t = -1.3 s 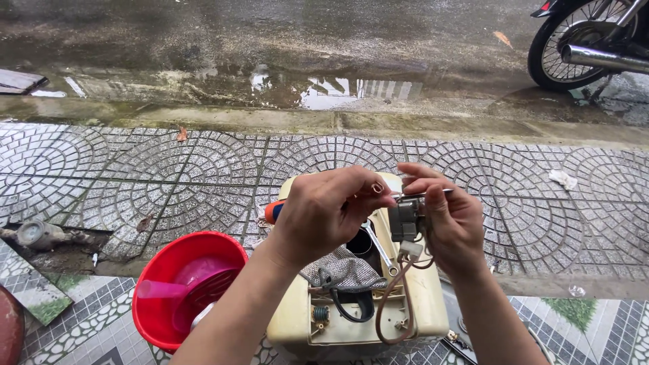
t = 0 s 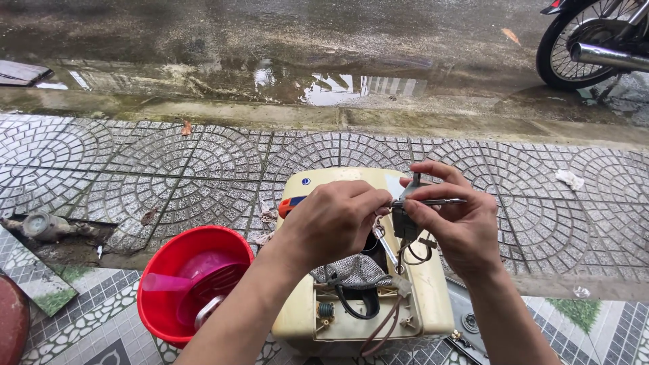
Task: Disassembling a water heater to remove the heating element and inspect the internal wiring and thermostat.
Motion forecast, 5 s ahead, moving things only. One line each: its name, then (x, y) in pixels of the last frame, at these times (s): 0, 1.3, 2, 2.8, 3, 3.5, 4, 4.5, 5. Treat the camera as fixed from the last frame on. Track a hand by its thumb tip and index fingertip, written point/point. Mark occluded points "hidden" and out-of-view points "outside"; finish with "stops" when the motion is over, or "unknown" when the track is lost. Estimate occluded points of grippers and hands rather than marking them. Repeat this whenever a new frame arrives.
blue and orange screwdriver: (290, 207) (287, 209) (292, 214) (408, 200) (391, 202) (384, 201) (350, 214) (370, 206) (360, 198)
metal thermostat with wires: (408, 218) (414, 219) (421, 222) (411, 221) (403, 219) (395, 216) (379, 221) (386, 222) (413, 211)
left hand: (375, 209)/(381, 205) (391, 205)/(390, 212) (405, 197)/(410, 201) (396, 246)/(390, 235) (380, 213)/(378, 210) (378, 210)/(371, 180) (367, 196)/(351, 180) (367, 213)/(369, 208) (383, 196)/(386, 193)
right hand: (402, 205)/(406, 199) (415, 205)/(413, 197) (420, 203)/(421, 194) (403, 194)/(401, 196) (398, 186)/(394, 192) (388, 188)/(385, 195) (374, 193)/(371, 201) (387, 192)/(381, 199) (431, 176)/(422, 183)

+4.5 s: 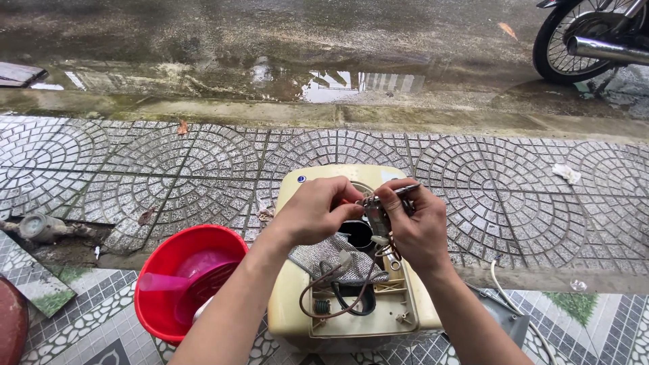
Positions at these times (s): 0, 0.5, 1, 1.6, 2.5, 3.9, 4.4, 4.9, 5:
blue and orange screwdriver: (363, 203) (352, 195) (289, 190) (340, 218) (264, 237) (342, 161) (379, 140) (370, 147) (383, 146)
metal thermostat with wires: (379, 218) (405, 207) (394, 206) (398, 224) (388, 213) (402, 211) (412, 215) (407, 223) (413, 225)
left hand: (360, 210)/(362, 204) (374, 192)/(378, 189) (374, 183)/(378, 185) (359, 176)/(342, 233) (376, 190)/(370, 190) (373, 177)/(369, 195) (405, 237)/(381, 218) (369, 176)/(355, 168) (376, 183)/(356, 168)
right hand: (380, 188)/(374, 195) (422, 171)/(413, 179) (412, 173)/(403, 180) (410, 201)/(405, 206) (397, 181)/(388, 192) (374, 216)/(382, 211) (377, 223)/(397, 190) (368, 223)/(389, 207) (373, 226)/(396, 205)

